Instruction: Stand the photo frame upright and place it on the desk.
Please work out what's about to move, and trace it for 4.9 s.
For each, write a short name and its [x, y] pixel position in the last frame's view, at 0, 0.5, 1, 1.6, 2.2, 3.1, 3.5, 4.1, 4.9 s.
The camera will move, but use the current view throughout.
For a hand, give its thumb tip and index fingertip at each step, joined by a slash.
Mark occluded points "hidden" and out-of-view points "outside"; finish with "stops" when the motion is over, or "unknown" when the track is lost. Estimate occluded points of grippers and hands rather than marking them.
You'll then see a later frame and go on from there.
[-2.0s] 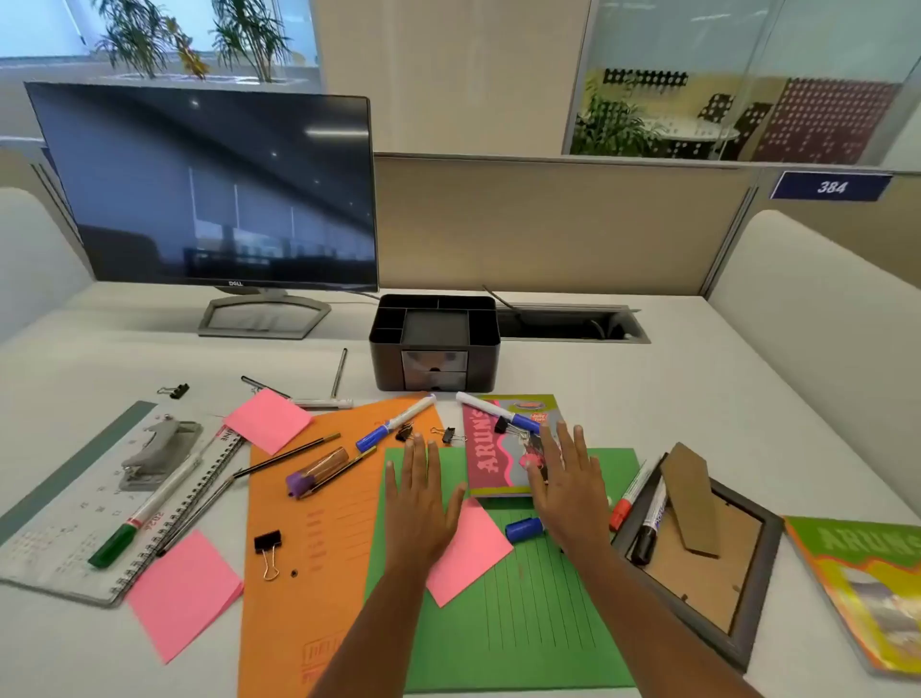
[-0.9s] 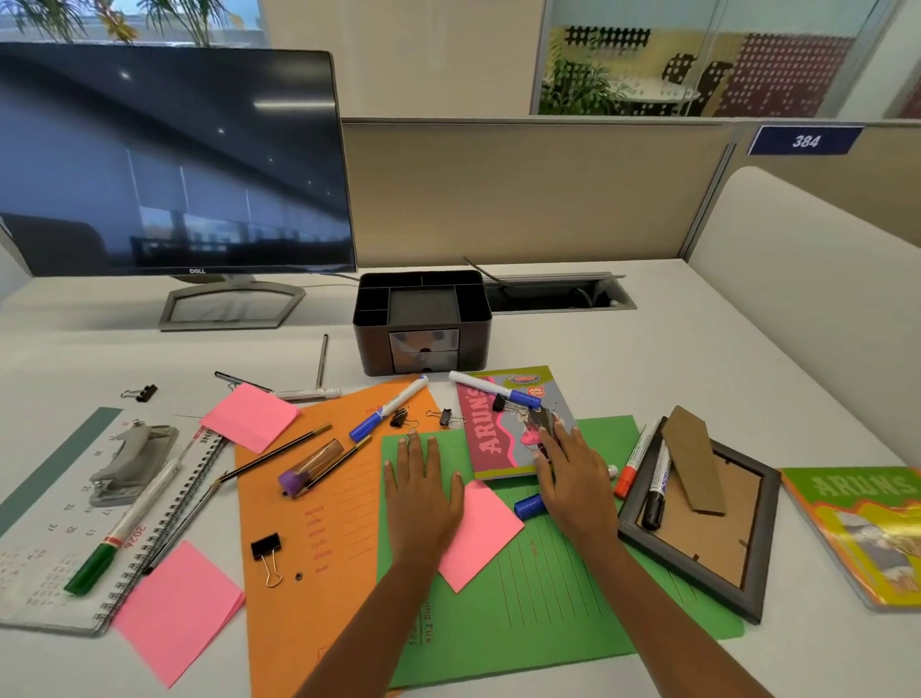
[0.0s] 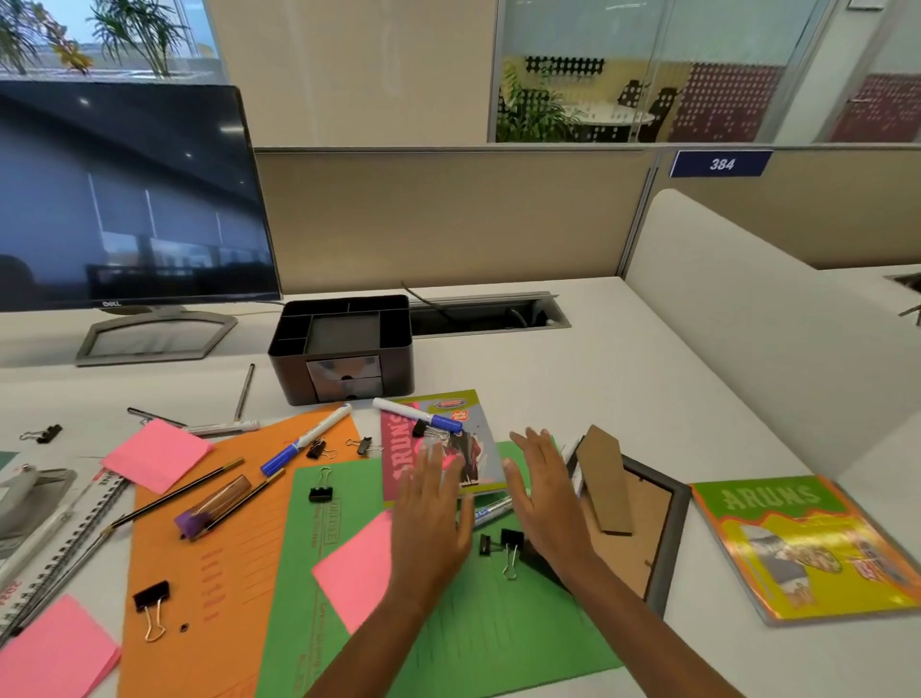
black photo frame: [622, 530] [622, 530] [612, 536] [621, 537] [624, 526] [662, 438] [660, 396] [655, 392] [662, 322]
marker with black cap: [567, 506] [566, 507] [509, 460] [595, 529] stops
left hand: [467, 498]/[460, 461] [584, 539]/[561, 525] [515, 493]/[508, 490] [565, 520]/[555, 510] [588, 581]/[559, 539] [604, 434]/[607, 438] [586, 366]/[610, 407] [577, 341]/[617, 363] [589, 307]/[629, 316]
right hand: [505, 460]/[510, 428] [610, 485]/[609, 464] [617, 497]/[611, 464] [649, 508]/[646, 482] [638, 507]/[653, 471] [681, 448]/[683, 414] [685, 398]/[687, 395] [659, 401]/[663, 385] [671, 334]/[667, 319]

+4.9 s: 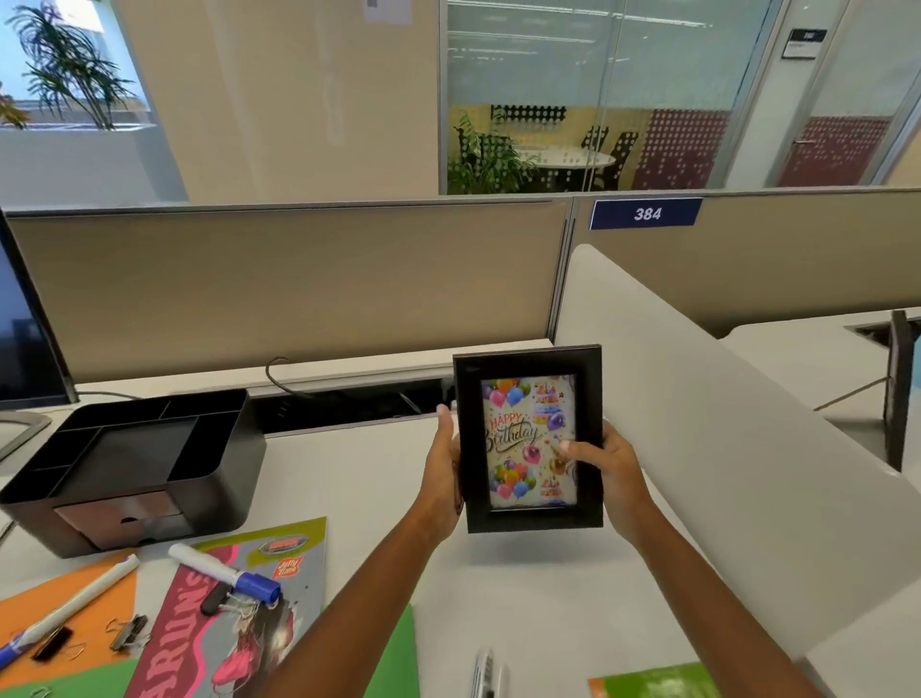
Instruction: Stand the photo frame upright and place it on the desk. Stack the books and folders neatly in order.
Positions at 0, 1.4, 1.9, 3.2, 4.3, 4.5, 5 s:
black photo frame: [528, 439] [536, 345] stops
yellow and green book: [655, 684] [655, 684] [655, 684] [655, 684] [655, 684] outside outside
left hand: [451, 408]/[503, 418] [505, 409]/[488, 380] [496, 433]/[479, 400] [310, 690]/[323, 649] outside outside/[528, 669] outside/[610, 669]
right hand: [555, 444]/[557, 419] [552, 371]/[555, 354] [554, 420]/[584, 397] [405, 687]/[401, 654] outside outside outside

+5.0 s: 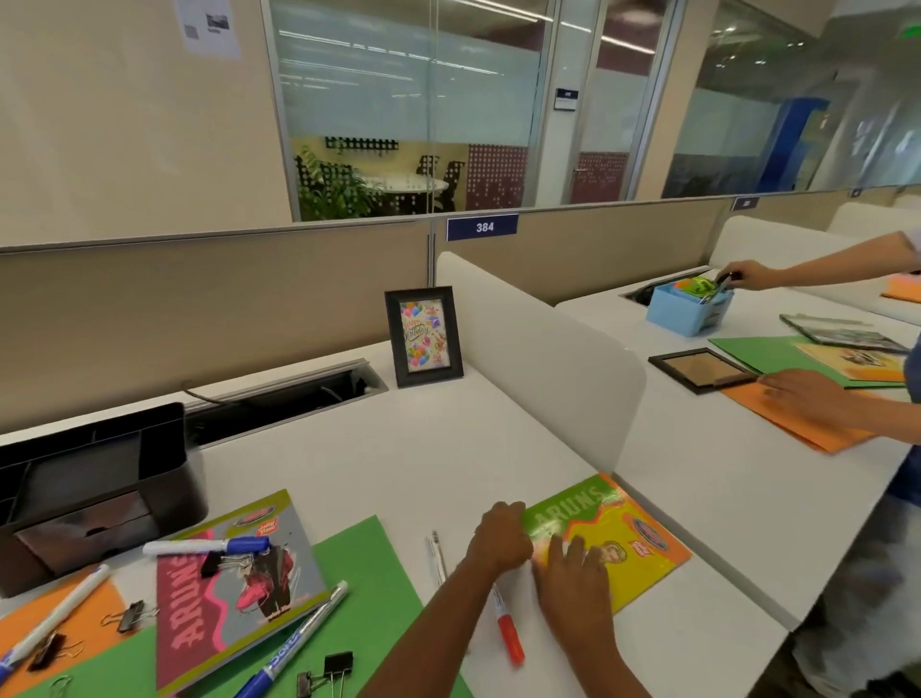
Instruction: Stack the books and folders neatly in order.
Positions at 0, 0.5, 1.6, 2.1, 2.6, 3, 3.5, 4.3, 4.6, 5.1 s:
yellow and green book: [610, 540] [578, 526] [356, 441] [342, 428] [324, 432] stops
pink and grey book: [237, 590] [237, 590] [237, 590] [237, 590] [237, 590] [237, 590] [254, 571] [160, 531] [220, 494] [336, 452]
white pen with blue cap: [207, 547] [207, 547] [207, 547] [207, 547] [207, 547] [207, 547] [196, 544] [240, 560] [214, 524] [214, 524]
left hand: [523, 537]/[521, 519] [522, 530]/[509, 533] [333, 506]/[317, 488] [323, 496]/[324, 478] [304, 491]/[296, 462] [188, 587]/[165, 569] [212, 599]/[203, 605] [85, 536]/[103, 543] [137, 511]/[157, 509] [290, 496]/[298, 487]
right hand: [543, 538]/[559, 575] [539, 536]/[543, 538] [409, 453]/[406, 457] [378, 473]/[392, 458] [371, 468]/[376, 447] [259, 545]/[246, 516] [254, 553]/[233, 549] [264, 547]/[266, 556] [288, 483]/[273, 506] [378, 465]/[379, 449]

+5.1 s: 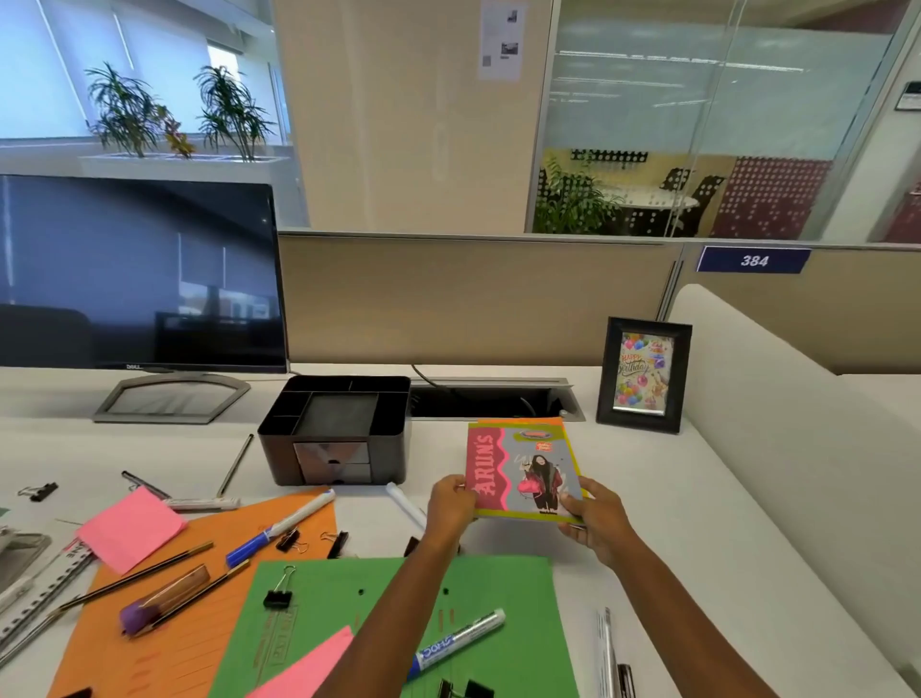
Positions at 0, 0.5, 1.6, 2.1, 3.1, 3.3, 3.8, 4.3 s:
pink and grey book: [522, 471] [535, 457] [542, 461] stops
green folder: [410, 633] [410, 633] [410, 633] [405, 646] [404, 640] [403, 612] [393, 545] [383, 470]
thick blue marker: [455, 642] [455, 642] [455, 642] [455, 642] [458, 617] [460, 590] [463, 579] [468, 599]
left hand: [473, 496]/[482, 491] [497, 503]/[493, 475] [478, 518]/[481, 492] [469, 574]/[466, 538] [490, 567]/[477, 536] [487, 520]/[470, 498] [461, 439]/[443, 422] [453, 360]/[435, 343]
right hand: [560, 500]/[564, 482] [552, 495]/[571, 487] [550, 535]/[572, 498] [481, 638]/[478, 609] [503, 610]/[497, 594] [510, 570]/[502, 573] [509, 559]/[506, 565] [510, 589]/[501, 574]

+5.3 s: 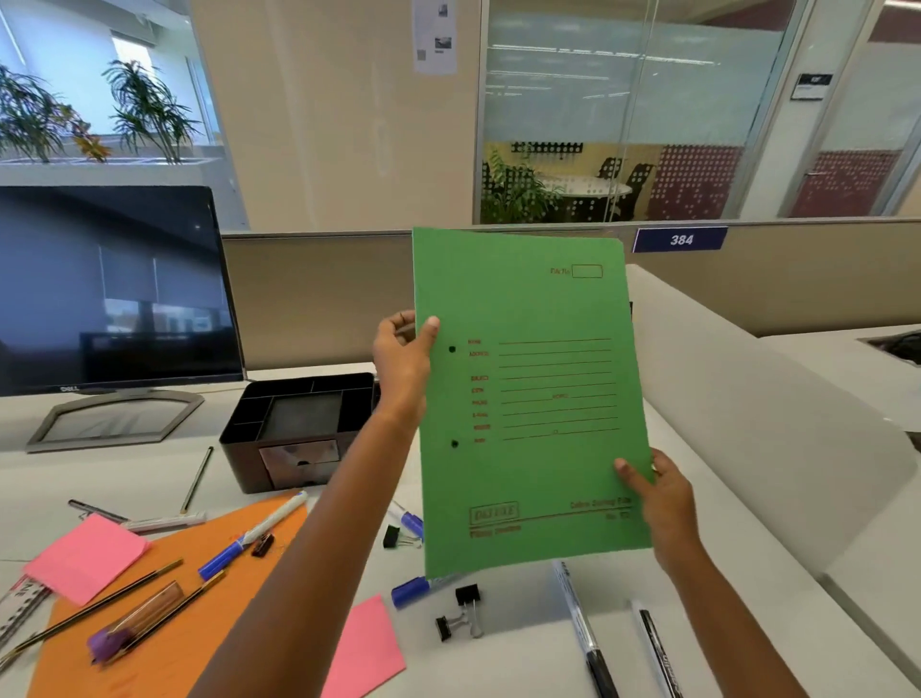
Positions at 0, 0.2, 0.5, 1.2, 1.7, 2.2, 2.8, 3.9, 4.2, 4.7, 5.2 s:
green folder: [530, 400] [586, 409] [648, 456] [649, 488] [649, 493] [649, 503] [644, 492] stops
orange folder: [158, 619] [158, 619] [158, 619] [158, 619] [158, 619] [158, 619] [158, 619] [158, 619] [158, 619] [158, 619] outside
marker with red cap: [658, 651] [658, 651] [658, 651] [658, 651] [658, 651] [658, 651] [683, 691] outside [528, 637] stops
left hand: [433, 321]/[420, 315] [487, 401]/[478, 376] [560, 500]/[564, 465] [583, 530]/[587, 509] [580, 524]/[580, 508] [584, 528]/[580, 515] [575, 528]/[562, 505] [440, 541]/[452, 522] [353, 571]/[364, 544] outside/[129, 682] [78, 682]/[37, 675]
right hand: [616, 460]/[622, 448] [680, 452]/[694, 433] [745, 464]/[762, 446] [753, 481]/[767, 471] [732, 502]/[737, 491] [703, 535]/[716, 513] [633, 643]/[644, 628] [507, 584]/[498, 578] [408, 638]/[396, 623] outside [219, 666]/[225, 625]

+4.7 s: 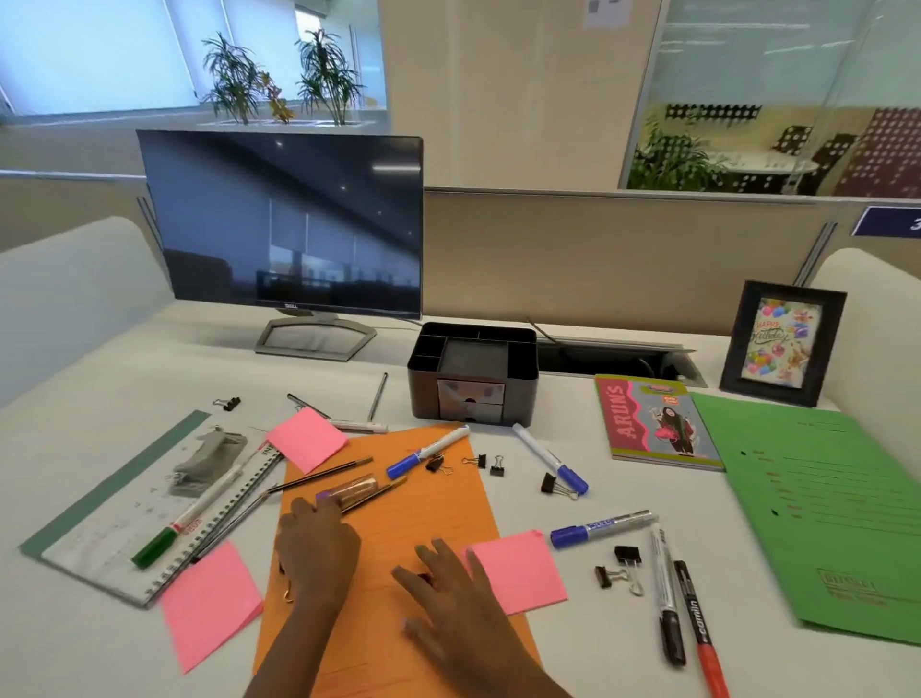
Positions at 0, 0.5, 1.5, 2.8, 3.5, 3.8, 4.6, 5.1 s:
orange folder: [389, 568] [359, 568] [351, 524] [328, 333] [439, 349] [535, 382] [848, 507] [861, 515]
left hand: [332, 562]/[330, 541] [294, 531]/[267, 518] [294, 432]/[294, 443] [230, 241]/[241, 241] [346, 264]/[362, 264] [435, 335]/[439, 326] [722, 522]/[736, 521] [751, 526]/[772, 521]
right hand: [407, 618]/[397, 581] [398, 550]/[399, 519] [444, 549]/[433, 488] [426, 465]/[423, 445] [537, 439]/[539, 431] [633, 448]/[637, 433] outside outside

